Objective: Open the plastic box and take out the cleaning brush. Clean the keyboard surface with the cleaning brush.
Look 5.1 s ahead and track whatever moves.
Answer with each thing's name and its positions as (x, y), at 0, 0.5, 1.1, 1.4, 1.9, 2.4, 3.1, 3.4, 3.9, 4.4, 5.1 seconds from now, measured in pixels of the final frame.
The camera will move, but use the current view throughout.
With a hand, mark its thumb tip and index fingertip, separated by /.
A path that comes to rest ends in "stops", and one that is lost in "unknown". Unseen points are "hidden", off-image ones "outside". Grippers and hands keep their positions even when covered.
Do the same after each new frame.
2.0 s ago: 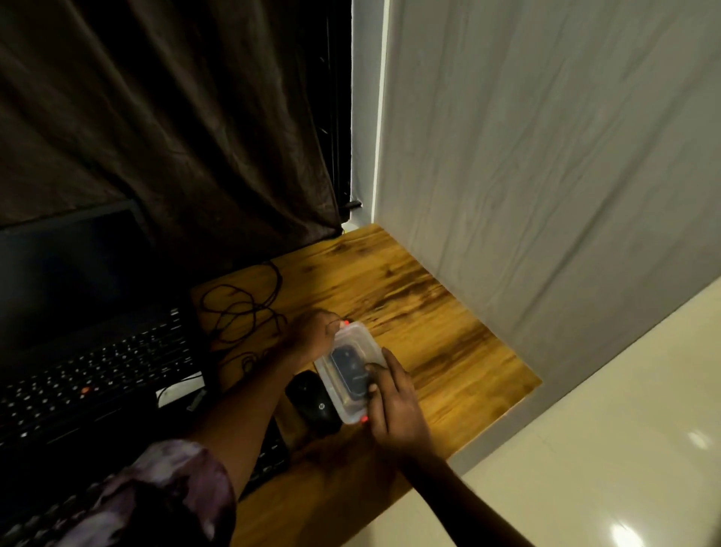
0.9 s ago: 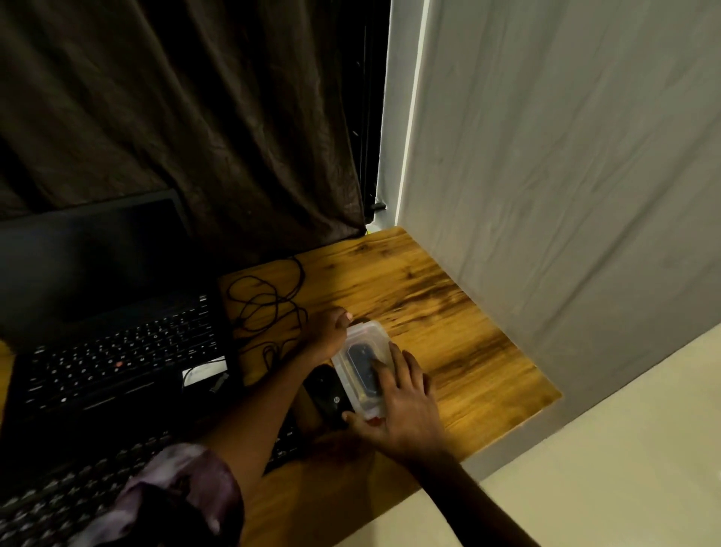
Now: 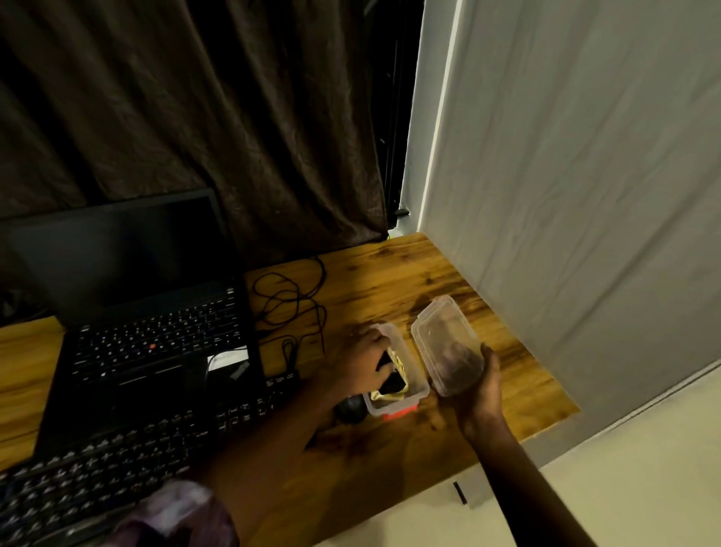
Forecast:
clear plastic box lid: (447, 345) (433, 363) (447, 359) stops
black cleaning brush: (390, 376) (390, 372) (379, 339) (313, 377) (182, 414) (48, 462) outside outside outside outside outside
left hand: (396, 363)/(390, 344) (402, 369)/(384, 337) (392, 334)/(374, 309) (319, 363)/(310, 336) (201, 405)/(207, 380) (106, 440)/(116, 412) (6, 465)/(10, 447) outside outside outside outside
right hand: (479, 348)/(447, 347) (466, 371)/(465, 373) (405, 342)/(399, 329) (328, 373)/(321, 361) (208, 411)/(199, 399) (89, 441)/(107, 432) (42, 443)/(48, 419) outside outside outside outside

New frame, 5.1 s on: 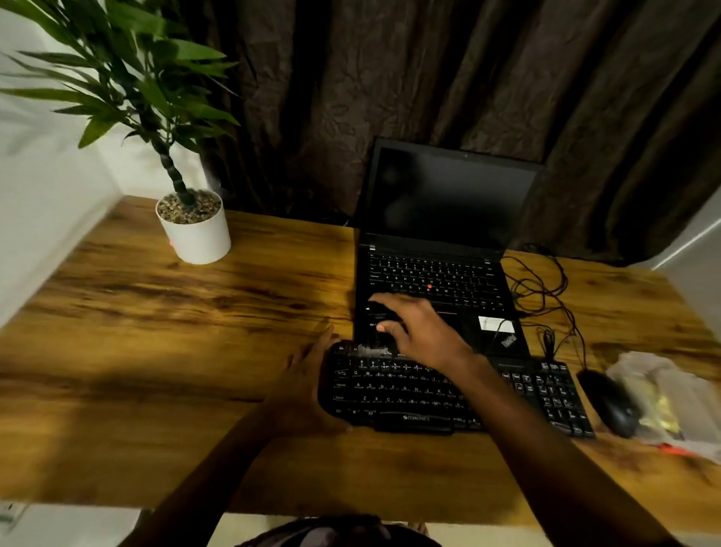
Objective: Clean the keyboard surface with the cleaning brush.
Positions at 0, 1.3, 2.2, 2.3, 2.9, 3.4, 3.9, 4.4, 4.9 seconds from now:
black cleaning brush: (377, 330) (409, 333) (424, 333) (430, 332) (430, 334) (436, 334) (449, 335) (455, 337) (474, 339)
right hand: (379, 322)/(370, 292) (414, 328)/(403, 303) (430, 328)/(417, 307) (439, 327)/(425, 308) (439, 330)/(427, 309) (446, 330)/(437, 309) (456, 332)/(449, 311) (467, 333)/(456, 312) (487, 336)/(478, 313)

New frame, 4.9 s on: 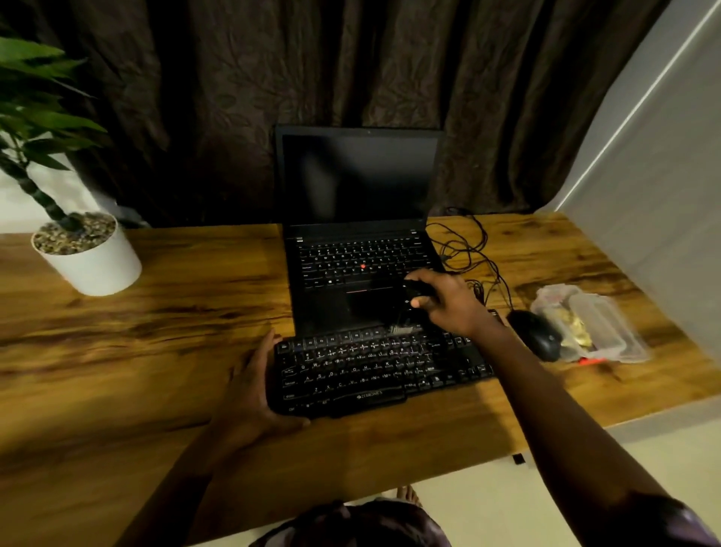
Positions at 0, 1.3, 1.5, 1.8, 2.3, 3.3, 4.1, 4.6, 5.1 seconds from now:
black cleaning brush: (408, 307) (414, 302) (401, 308) (421, 303) (423, 306) (424, 315) (413, 319) (406, 318) (389, 320)
right hand: (419, 302)/(407, 282) (422, 299)/(409, 276) (411, 303)/(400, 283) (430, 302)/(418, 278) (430, 306)/(418, 279) (431, 316)/(416, 289) (426, 316)/(410, 291) (418, 316)/(401, 292) (402, 317)/(385, 293)

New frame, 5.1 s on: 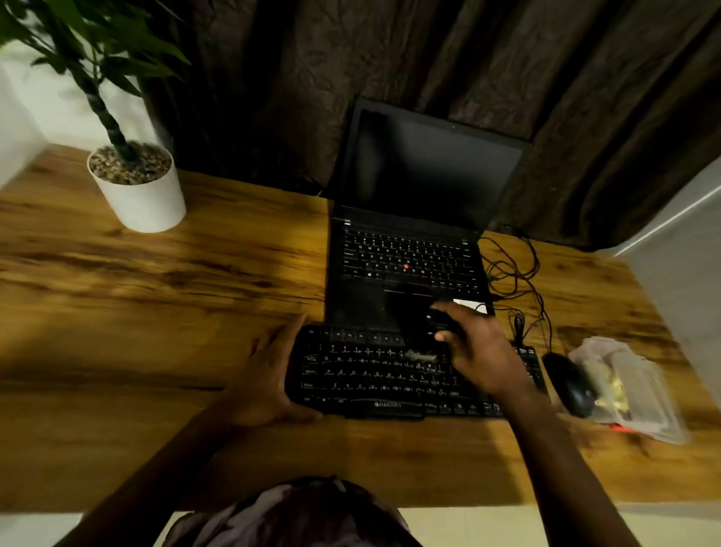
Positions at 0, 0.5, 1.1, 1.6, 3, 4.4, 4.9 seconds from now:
black cleaning brush: (428, 334) (420, 333) (403, 330) (386, 331) (360, 326) (370, 316) (386, 319)
right hand: (443, 335)/(431, 305) (428, 334)/(422, 303) (407, 331)/(397, 297) (390, 329)/(380, 296) (360, 321)/(351, 288) (377, 313)/(372, 284) (394, 319)/(384, 288)

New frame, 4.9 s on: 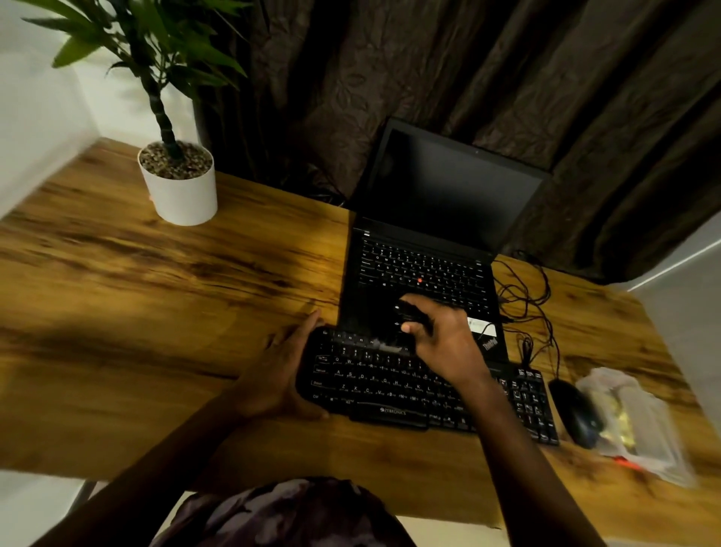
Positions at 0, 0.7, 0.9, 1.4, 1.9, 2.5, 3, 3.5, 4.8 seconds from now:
black cleaning brush: (400, 327) (438, 334) (428, 332) (452, 338) (475, 350) (474, 361) (467, 363) (455, 360) (422, 357)
right hand: (407, 329)/(400, 297) (450, 338)/(443, 307) (440, 335)/(435, 306) (467, 342)/(461, 313) (487, 355)/(484, 326) (491, 365)/(479, 332) (487, 371)/(472, 338) (475, 366)/(462, 332) (431, 357)/(421, 326)

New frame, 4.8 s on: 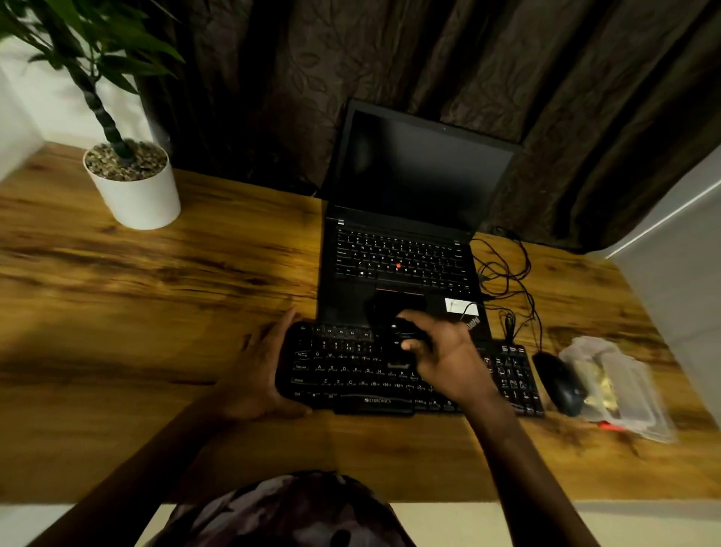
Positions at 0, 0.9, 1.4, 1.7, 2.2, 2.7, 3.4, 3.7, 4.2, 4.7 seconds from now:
black cleaning brush: (401, 343) (389, 339) (377, 339) (350, 337) (332, 336) (316, 335) (316, 335) (310, 335) (315, 340) (316, 345)
right hand: (409, 342)/(398, 312) (397, 337)/(388, 304) (388, 336)/(377, 303) (356, 330)/(347, 300) (339, 329)/(331, 298) (326, 326)/(313, 307) (326, 327)/(316, 297) (322, 326)/(310, 297) (324, 331)/(311, 304) (328, 338)/(310, 321)

